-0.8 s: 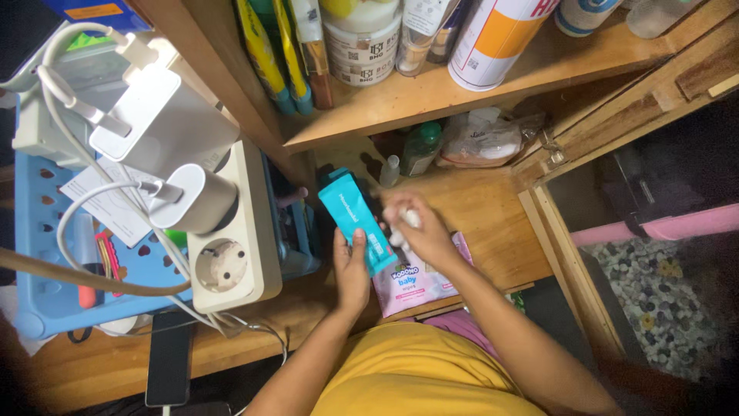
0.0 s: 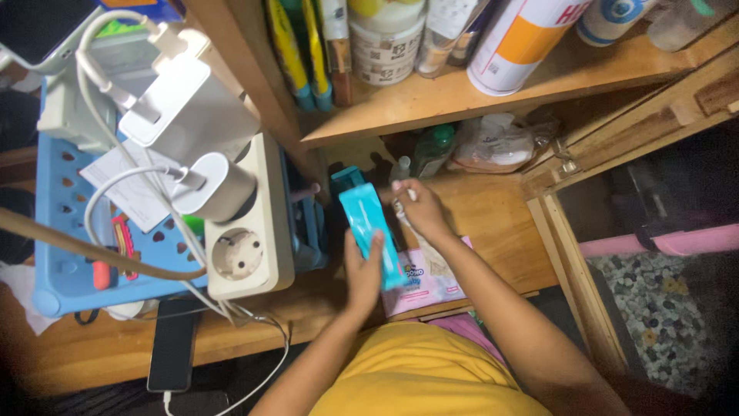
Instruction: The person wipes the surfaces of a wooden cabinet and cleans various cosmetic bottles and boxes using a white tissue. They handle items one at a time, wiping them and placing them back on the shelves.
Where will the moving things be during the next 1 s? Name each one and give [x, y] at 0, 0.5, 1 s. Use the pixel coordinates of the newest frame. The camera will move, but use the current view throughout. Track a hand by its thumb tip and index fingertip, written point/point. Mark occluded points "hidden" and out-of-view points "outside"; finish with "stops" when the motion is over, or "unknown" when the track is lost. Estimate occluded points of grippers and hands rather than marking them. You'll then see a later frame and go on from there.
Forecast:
turquoise sachet: [372, 235] [363, 218] [423, 218]
left hand: [378, 235]/[375, 228] [358, 212]/[355, 205] [419, 231]/[402, 204]
right hand: [398, 188]/[397, 194] [379, 202]/[376, 201] [441, 230]/[446, 199]

